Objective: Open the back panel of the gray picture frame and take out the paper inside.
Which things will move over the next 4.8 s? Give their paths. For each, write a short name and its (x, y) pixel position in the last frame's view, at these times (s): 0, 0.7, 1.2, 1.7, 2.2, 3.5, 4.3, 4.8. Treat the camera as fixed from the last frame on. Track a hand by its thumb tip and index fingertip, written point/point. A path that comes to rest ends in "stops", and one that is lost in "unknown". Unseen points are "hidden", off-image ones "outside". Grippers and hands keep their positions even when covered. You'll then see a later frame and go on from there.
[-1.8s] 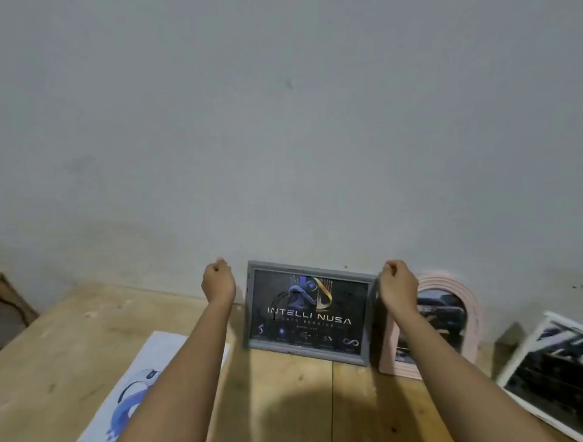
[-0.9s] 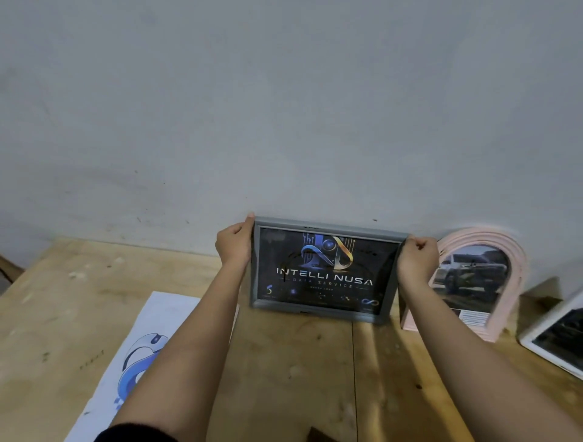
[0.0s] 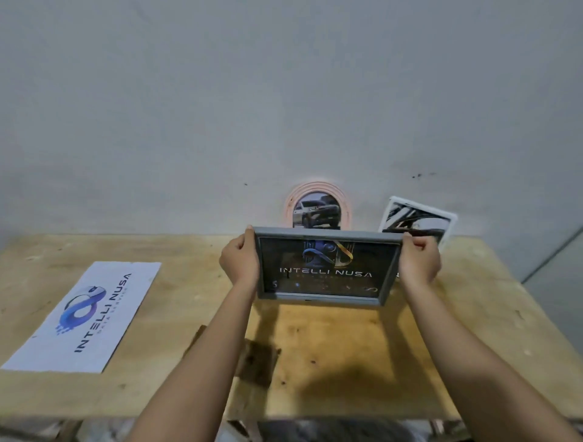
gray picture frame: (326, 267) (359, 323) (354, 328) (353, 324) (350, 324) (348, 326) stops
stained brown back panel: hidden (362, 319) (356, 327) (352, 321) (347, 319) (346, 323) stops
left hand: (248, 226)/(252, 252) (284, 338)/(297, 362) (286, 346)/(281, 343) (284, 324)/(284, 319) (278, 329)/(286, 329) (291, 335)/(287, 328) (295, 316)/(290, 324) (297, 310)/(296, 315)
right hand: (413, 233)/(409, 241) (441, 346)/(439, 346) (426, 362)/(426, 356) (309, 311)/(302, 298) (302, 321)/(291, 298) (314, 303)/(310, 285) (393, 321)/(402, 306) (400, 317)/(404, 308)

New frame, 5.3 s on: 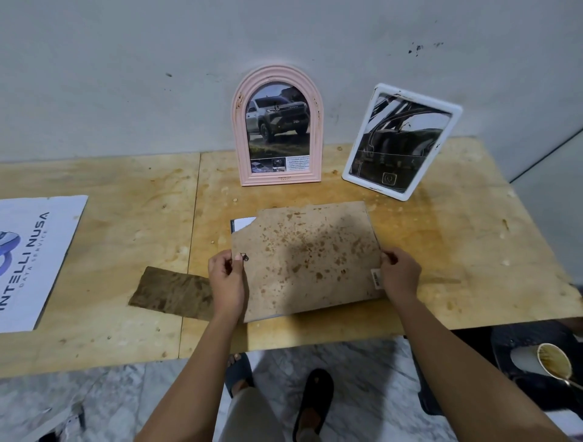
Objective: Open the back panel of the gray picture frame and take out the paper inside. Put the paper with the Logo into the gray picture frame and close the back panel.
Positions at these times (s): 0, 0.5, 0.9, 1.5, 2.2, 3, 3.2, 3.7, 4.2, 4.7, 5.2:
stained brown back panel: (309, 260) (285, 236) (284, 239) (354, 211) (484, 269) (490, 249) (485, 248) stops
dark printed sheet with white back: hidden (317, 267) (317, 267) (317, 267) (317, 267) (317, 267) (317, 267) (317, 267) (317, 262) (325, 251) (235, 217)
left hand: (238, 255)/(242, 256) (215, 256)/(217, 263) (212, 252)/(215, 257) (274, 221)/(279, 220) (444, 260)/(430, 245) (441, 251)/(436, 233) (335, 232)/(324, 214) (249, 269)/(244, 260) (249, 272)/(248, 247) (253, 238)/(251, 237) (139, 222)/(151, 226)
right hand: (387, 255)/(384, 251) (398, 258)/(390, 253) (398, 260)/(388, 256) (436, 229)/(427, 223) (510, 290)/(527, 295) (455, 272)/(463, 258) (401, 242)/(402, 226) (336, 250)/(365, 210) (343, 241)/(346, 227) (360, 222)/(358, 207) (298, 222)/(303, 211)

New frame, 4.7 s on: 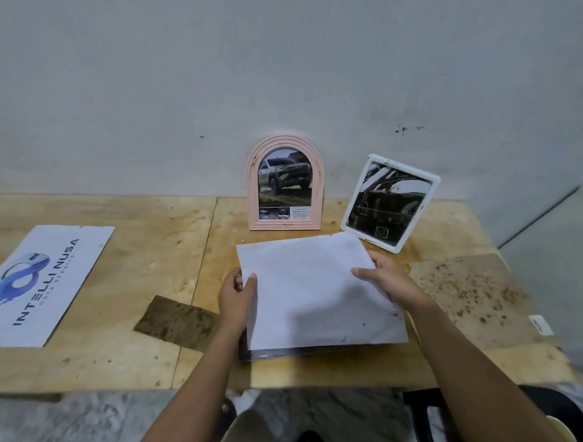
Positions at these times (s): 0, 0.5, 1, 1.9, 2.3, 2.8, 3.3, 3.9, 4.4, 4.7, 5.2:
dark printed sheet with white back: (317, 292) (241, 253) (21, 254) outside outside stops
white paper with blue logo: (38, 283) (38, 283) (38, 283) (38, 283) (16, 284) (13, 286) outside (169, 242) (301, 251) (311, 287) (310, 310)
left hand: (254, 275)/(252, 273) (160, 251)/(168, 255) outside outside outside outside outside (102, 277)/(103, 271) (218, 273)/(225, 259) (243, 303)/(253, 297) (271, 361)/(271, 328)
right hand: (349, 267)/(348, 254) (295, 263)/(300, 254) (97, 227)/(102, 226) outside (60, 257)/(82, 235) (59, 264)/(78, 242) (57, 234)/(74, 232) (234, 243)/(241, 242) (368, 259)/(360, 257) (402, 260)/(365, 264) (371, 312)/(378, 308)

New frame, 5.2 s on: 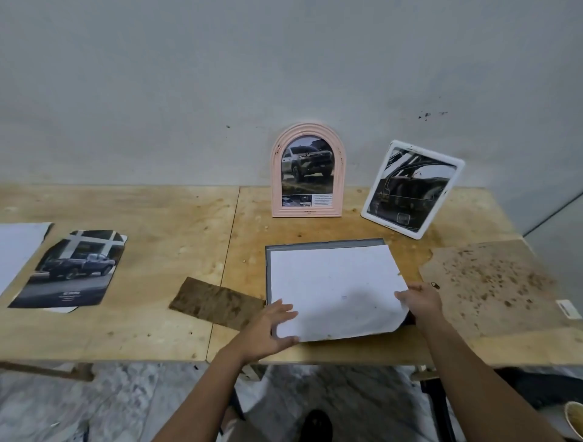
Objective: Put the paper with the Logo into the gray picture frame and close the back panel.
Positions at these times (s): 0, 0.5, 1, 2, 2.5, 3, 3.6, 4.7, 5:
stained brown back panel: (496, 286) (496, 286) (496, 286) (496, 286) (496, 286) (496, 286) (497, 289) (458, 283) (367, 281)
left hand: (301, 337)/(298, 308) (283, 299)/(274, 282) (303, 295)/(283, 277) (308, 292)/(288, 267) (315, 296)/(297, 266) (329, 268)/(320, 260) (465, 289)/(431, 266) (392, 248)/(389, 236) (309, 259)/(306, 248)
right hand: (395, 294)/(401, 291) (402, 297)/(401, 298) (392, 291)/(399, 280) (367, 294)/(379, 273) (350, 300)/(367, 280) (386, 276)/(383, 272) (560, 299)/(559, 291) (531, 305)/(535, 316) (428, 283)/(437, 293)

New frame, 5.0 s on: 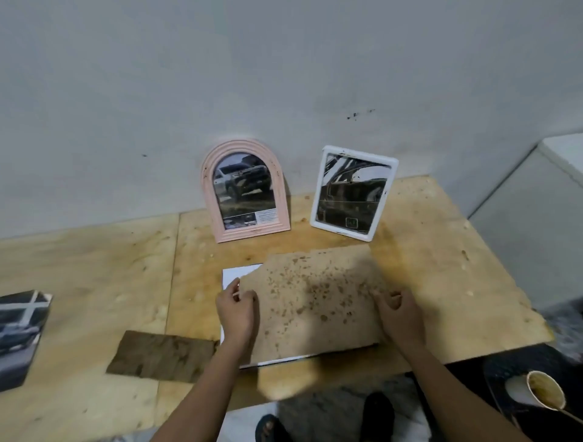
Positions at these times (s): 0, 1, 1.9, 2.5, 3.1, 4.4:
stained brown back panel: (314, 303) (290, 309) stops
left hand: (249, 292)/(247, 278) (230, 303)/(219, 291) (225, 322)/(214, 309) (234, 323)/(221, 307) (262, 326)/(227, 300) (320, 333)/(285, 289)
right hand: (376, 293)/(387, 301) (347, 297)/(359, 307) (348, 305)/(362, 299) (346, 316)/(362, 300) (315, 330)/(341, 292) (343, 325)/(360, 296)

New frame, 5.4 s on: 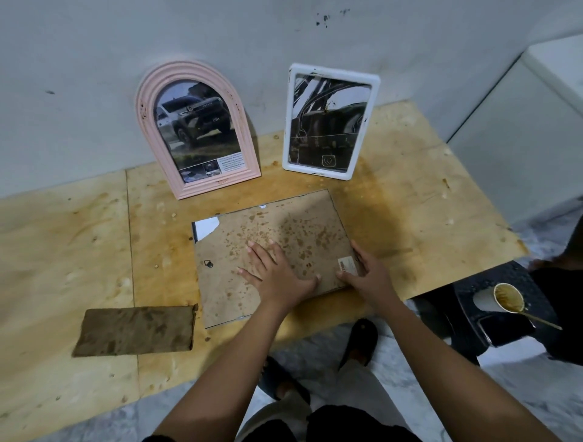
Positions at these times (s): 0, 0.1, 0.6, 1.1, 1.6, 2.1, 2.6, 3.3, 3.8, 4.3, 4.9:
left hand: (322, 275)/(270, 239) (325, 277)/(271, 240) (327, 276)/(272, 240) (324, 274)/(272, 240) (229, 285)/(211, 264) (225, 293)/(200, 271) (226, 291)/(206, 271) (286, 272)/(265, 239) (310, 275)/(269, 240) (318, 276)/(271, 241) (329, 272)/(273, 236)
right hand: (336, 273)/(352, 240) (337, 279)/(354, 242) (336, 276)/(355, 242) (338, 271)/(354, 245) (301, 266)/(302, 240) (228, 265)/(214, 248) (247, 261)/(233, 238) (311, 272)/(324, 238) (338, 260)/(349, 237) (330, 272)/(351, 240) (339, 270)/(352, 252)

